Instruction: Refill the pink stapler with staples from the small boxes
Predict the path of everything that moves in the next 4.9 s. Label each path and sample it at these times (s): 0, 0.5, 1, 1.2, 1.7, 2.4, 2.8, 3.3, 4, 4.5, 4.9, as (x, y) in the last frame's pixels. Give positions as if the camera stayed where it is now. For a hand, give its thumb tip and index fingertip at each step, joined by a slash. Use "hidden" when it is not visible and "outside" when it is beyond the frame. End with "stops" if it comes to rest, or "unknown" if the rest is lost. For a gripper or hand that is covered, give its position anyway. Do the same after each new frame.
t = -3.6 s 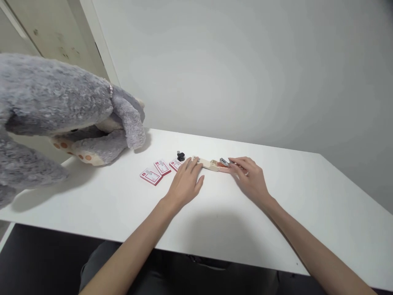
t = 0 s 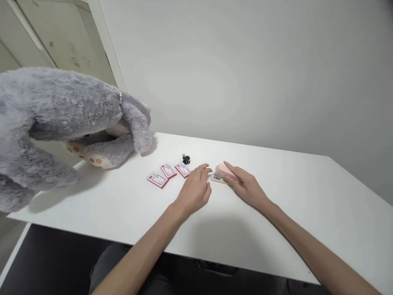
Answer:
pink and cream stapler: (223, 174) (223, 172) (222, 174) (221, 174) (216, 185) (218, 188) stops
small red and white staple box: (183, 170) (183, 170) (183, 170) (186, 172) (205, 194) (206, 205) stops
small red and white staple box: (168, 170) (168, 170) (179, 179) (183, 183) (194, 193) (193, 191) (204, 194) stops
small red and white staple box: (157, 179) (157, 179) (154, 173) (156, 174) (169, 183) (189, 196) (194, 197) (199, 199) (206, 202) stops
black binder clips: (186, 159) (186, 159) (186, 159) (186, 159) (186, 159) (186, 159) (186, 159) (186, 159) (187, 159) (203, 176) (205, 178)
left hand: (207, 183)/(214, 172) (197, 178)/(196, 166) (183, 179)/(178, 165) (183, 180)/(181, 167) (197, 200)/(203, 184) (197, 202)/(196, 180) (208, 211)/(206, 178) (230, 217)/(220, 168) (184, 170)/(186, 158) (188, 176)/(206, 172) (190, 177)/(207, 168)
right hand: (228, 177)/(223, 162) (225, 188)/(222, 163) unknown

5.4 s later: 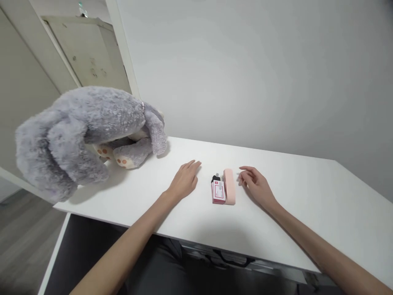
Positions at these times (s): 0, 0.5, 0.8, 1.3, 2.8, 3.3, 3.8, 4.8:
pink and cream stapler: (230, 186) (230, 186) (230, 186) (241, 187) (314, 192) (310, 188) stops
small red and white staple box: (219, 202) (219, 202) (219, 202) (230, 201) (298, 200) (293, 198) stops
small red and white staple box: (219, 190) (219, 190) (219, 190) (232, 190) (304, 193) (300, 191) stops
small red and white staple box: (219, 198) (219, 198) (219, 198) (231, 197) (300, 197) (295, 195) stops
black binder clips: (216, 178) (216, 178) (216, 178) (224, 178) (287, 181) stops
left hand: (193, 176)/(202, 164) (168, 180)/(166, 169) (168, 180)/(167, 169) (169, 180)/(168, 169) (171, 178)/(168, 167) (198, 166)/(193, 156) (200, 163)/(198, 155) (201, 163)/(198, 156)
right hand: (244, 172)/(240, 170) (175, 207)/(178, 188) (180, 180)/(190, 169) (196, 174)/(208, 164) (255, 174)/(259, 167) (242, 168)/(245, 161) stops

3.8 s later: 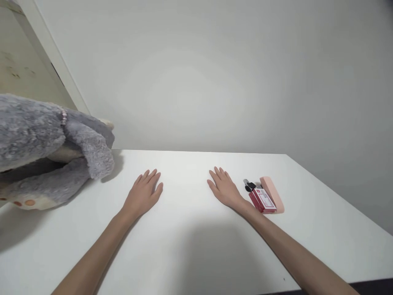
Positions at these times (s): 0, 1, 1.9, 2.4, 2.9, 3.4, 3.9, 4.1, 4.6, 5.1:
pink and cream stapler: (272, 194) (272, 194) (272, 194) (274, 196) (271, 195) (272, 193) (271, 193) (271, 192) (268, 191) (253, 189)
small red and white staple box: (260, 205) (260, 205) (260, 205) (260, 205) (260, 205) (260, 205) (260, 205) (260, 205) (260, 205) (244, 207)
small red and white staple box: (265, 198) (265, 198) (265, 198) (265, 198) (265, 198) (265, 198) (265, 198) (265, 198) (265, 198) (248, 199)
small red and white staple box: (262, 202) (262, 202) (262, 202) (262, 202) (262, 202) (262, 202) (262, 202) (262, 202) (262, 202) (246, 203)
black binder clips: (250, 186) (250, 186) (250, 186) (250, 186) (250, 186) (250, 186) (250, 186) (250, 186) (250, 186) (236, 186)
left hand: (161, 185)/(160, 175) (162, 185)/(161, 176) (160, 187)/(160, 175) (149, 200)/(151, 186) (146, 204)/(148, 190) stops
right hand: (209, 181)/(210, 172) (209, 182)/(211, 173) (223, 221)/(217, 203) (288, 198)/(281, 192) (283, 197)/(271, 191) (279, 198)/(271, 192) (277, 197)/(271, 193) (277, 197)/(270, 194) (275, 197)/(267, 195) (258, 194)/(251, 193)

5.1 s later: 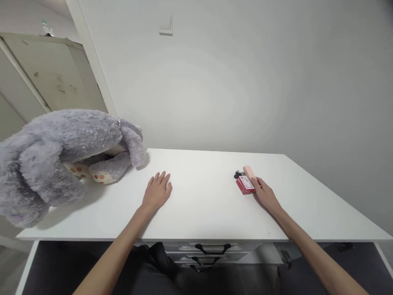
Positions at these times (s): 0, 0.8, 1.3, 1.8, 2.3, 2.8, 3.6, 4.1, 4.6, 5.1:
pink and cream stapler: (251, 176) (208, 181) stops
small red and white staple box: (244, 190) (201, 196) (201, 197) (202, 196) (180, 193) (145, 189) (149, 185) (151, 183) stops
small red and white staple box: (246, 183) (201, 187) (201, 187) (202, 186) (180, 185) (157, 180) (163, 176) (163, 171) stops
small red and white staple box: (245, 187) (201, 193) (201, 195) (202, 192) (180, 190) (152, 185) (156, 180) (159, 176) stops
black binder clips: (238, 175) (195, 176) (195, 177) (195, 177) (195, 177) (195, 177) (195, 177) (195, 177) (195, 177) (189, 174)
left hand: (169, 184)/(169, 175) (170, 185)/(169, 176) (173, 185)/(175, 180) (203, 199)/(195, 184) (183, 195)/(173, 183) (156, 192)/(140, 177) (163, 185)/(160, 175) (178, 185)/(177, 173) (197, 179)/(199, 173) (190, 176)/(192, 170)
right hand: (253, 178)/(249, 179) (213, 175)/(209, 180) (213, 162)/(206, 171) (212, 163)/(207, 171) (212, 165)/(207, 173) stops

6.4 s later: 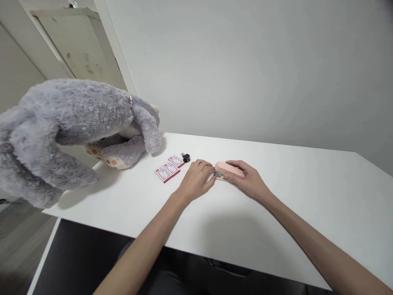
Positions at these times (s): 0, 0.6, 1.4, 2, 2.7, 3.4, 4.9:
small red and white staple box: (163, 174) (163, 174) (163, 174) (163, 174) (163, 174) (161, 173) (206, 191)
left hand: (215, 177)/(218, 174) (220, 177)/(219, 178) (224, 179)/(211, 187) (223, 183)/(222, 179) (210, 169)/(210, 169) (190, 168)/(189, 161) (214, 200)/(211, 176)
right hand: (225, 174)/(226, 165) (224, 175)/(224, 169) (223, 176)/(223, 172) (231, 169)/(227, 166) (248, 156)/(250, 154) (247, 164)/(243, 167) (243, 170)/(240, 173)

